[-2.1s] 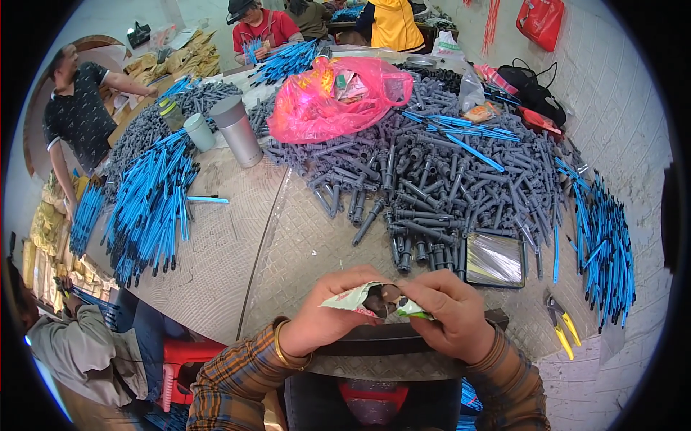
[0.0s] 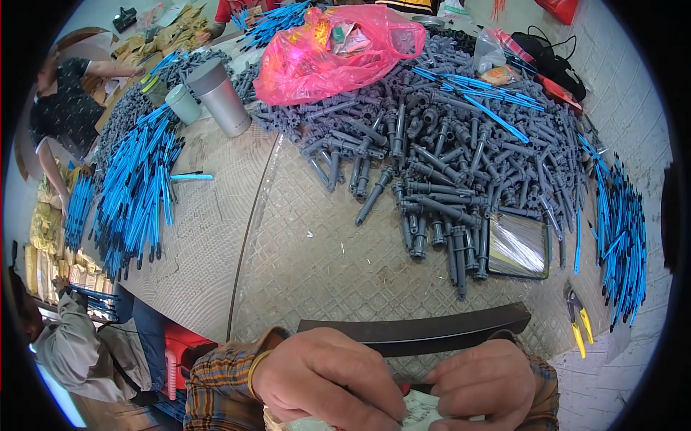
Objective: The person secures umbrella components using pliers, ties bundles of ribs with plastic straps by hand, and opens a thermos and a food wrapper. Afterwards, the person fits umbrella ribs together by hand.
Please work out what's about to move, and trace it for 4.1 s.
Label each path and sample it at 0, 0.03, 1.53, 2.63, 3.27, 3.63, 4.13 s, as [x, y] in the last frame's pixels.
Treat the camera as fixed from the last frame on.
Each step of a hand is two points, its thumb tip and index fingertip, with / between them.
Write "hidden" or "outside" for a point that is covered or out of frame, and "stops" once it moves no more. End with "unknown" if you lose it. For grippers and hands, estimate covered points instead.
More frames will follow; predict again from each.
right hand: [434, 426]/outside [433, 426]/outside [436, 421]/[446, 427] [425, 411]/[440, 411] [418, 413]/[425, 419] [418, 412]/[424, 421] [430, 423]/outside

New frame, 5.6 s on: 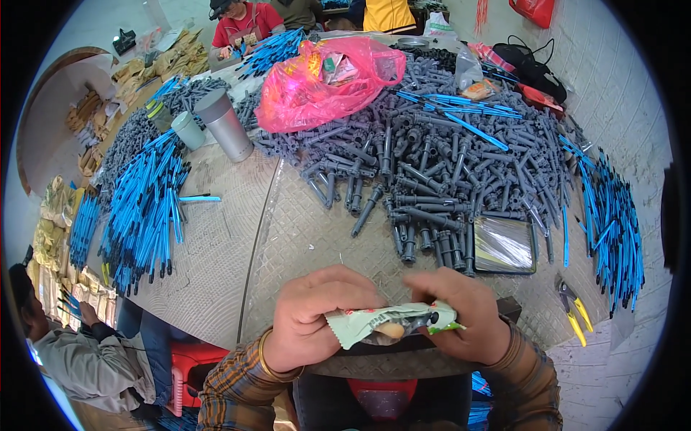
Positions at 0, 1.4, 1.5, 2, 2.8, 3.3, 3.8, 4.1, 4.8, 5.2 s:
light green food wrapper: [391, 322] hidden hidden [396, 360] [446, 104] stops
bunch of blue umbrella ribs with black tips: hidden hidden hidden hidden hidden hidden hidden [633, 148] [497, 389] [455, 411]
left hand: [380, 324]/[380, 305] [379, 427]/[394, 417] [371, 430]/[383, 423] [367, 364]/[386, 350] [346, 278]/[348, 254] [320, 296]/[325, 282] [278, 343]/[280, 328] [324, 349]/[326, 343] [518, 402]/[513, 383] outside
right hand: [415, 321]/[408, 290] [416, 398]/[412, 388] [414, 398]/[413, 387] [417, 359]/[409, 345] [524, 119]/[533, 114] [574, 190]/[576, 182] [588, 149]/[589, 137] [649, 152]/[648, 143] [544, 364]/[528, 322] [495, 401]/[485, 403]

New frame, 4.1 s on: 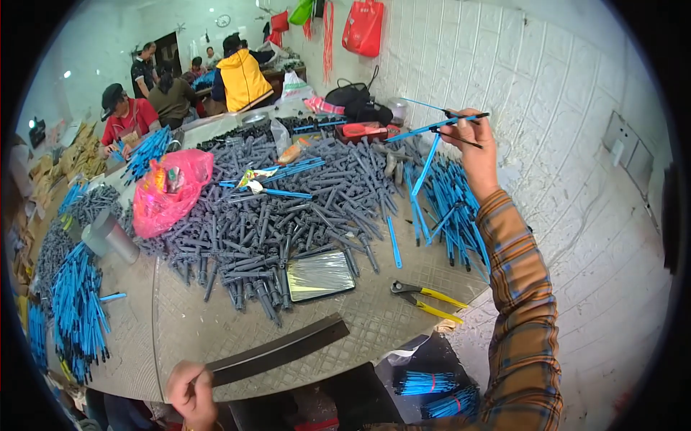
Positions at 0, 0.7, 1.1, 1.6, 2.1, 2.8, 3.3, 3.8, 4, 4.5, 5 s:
bunch of blue umbrella ribs with black tips: [434, 131] [294, 379] [284, 403] [305, 420] outside [258, 426] [242, 352] [280, 403] [256, 402] [244, 419] [292, 411]
left hand: [196, 374]/[194, 368] [280, 381]/[268, 366] [235, 422]/[227, 418] outside outside outside [246, 347]/[238, 327] [254, 415]/[248, 399] [249, 423]/[251, 410] [249, 408]/[256, 390] [320, 414]/[317, 399]
right hand: [456, 123]/[455, 115] [333, 355]/[318, 327] [358, 397]/[355, 401] [385, 399]/[385, 387] [380, 390]/[386, 383] [412, 221]/[422, 221] [376, 352]/[381, 341] [419, 206]/[424, 190] [415, 173]/[418, 162] [455, 253]/[433, 270] [336, 414]/[330, 391]

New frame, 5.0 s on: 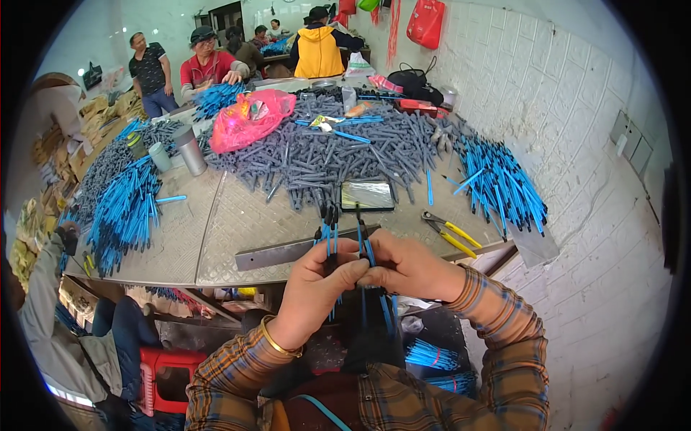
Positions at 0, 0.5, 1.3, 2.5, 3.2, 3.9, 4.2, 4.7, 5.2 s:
bunch of blue umbrella ribs with black tips: [333, 259] [367, 279] [346, 284] [320, 278] [314, 278] [320, 266] [327, 243] [340, 257] [334, 266]
left hand: [355, 264]/[356, 250] [376, 278]/[375, 264] [352, 263]/[353, 264] [293, 259]/[320, 253] [304, 273]/[312, 276] [316, 249]/[327, 245] [321, 206]/[326, 200] [332, 238]/[336, 235] [338, 267]/[353, 255]
right hand: [365, 277]/[365, 253] [385, 293]/[377, 230] [389, 334]/[382, 312] [382, 329]/[377, 327] [407, 303]/[404, 286] [470, 225]/[474, 227] [415, 300]/[419, 293] [499, 213]/[503, 203] [496, 182]/[502, 188]

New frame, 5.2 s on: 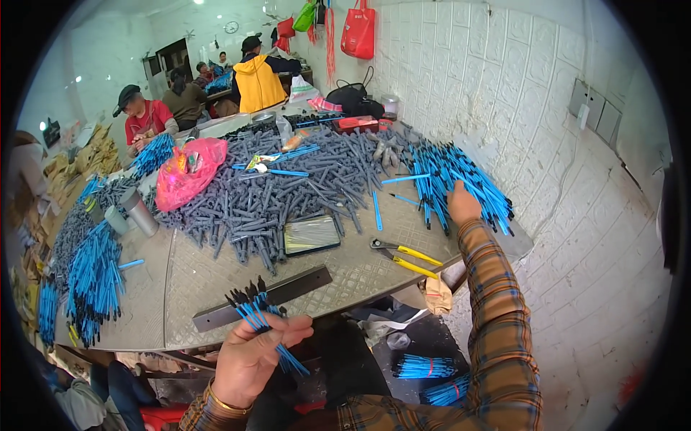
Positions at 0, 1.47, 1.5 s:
bunch of blue umbrella ribs with black tips: [268, 329] [273, 306] [270, 306]
blue umbrella rib with black tip: [458, 189] [367, 140] [376, 138]
left hand: [272, 329]/[285, 315] [283, 299]/[282, 273] [282, 300]/[281, 274]
right hand: [451, 188]/[459, 191] [398, 163]/[399, 154] [406, 163]/[408, 153]

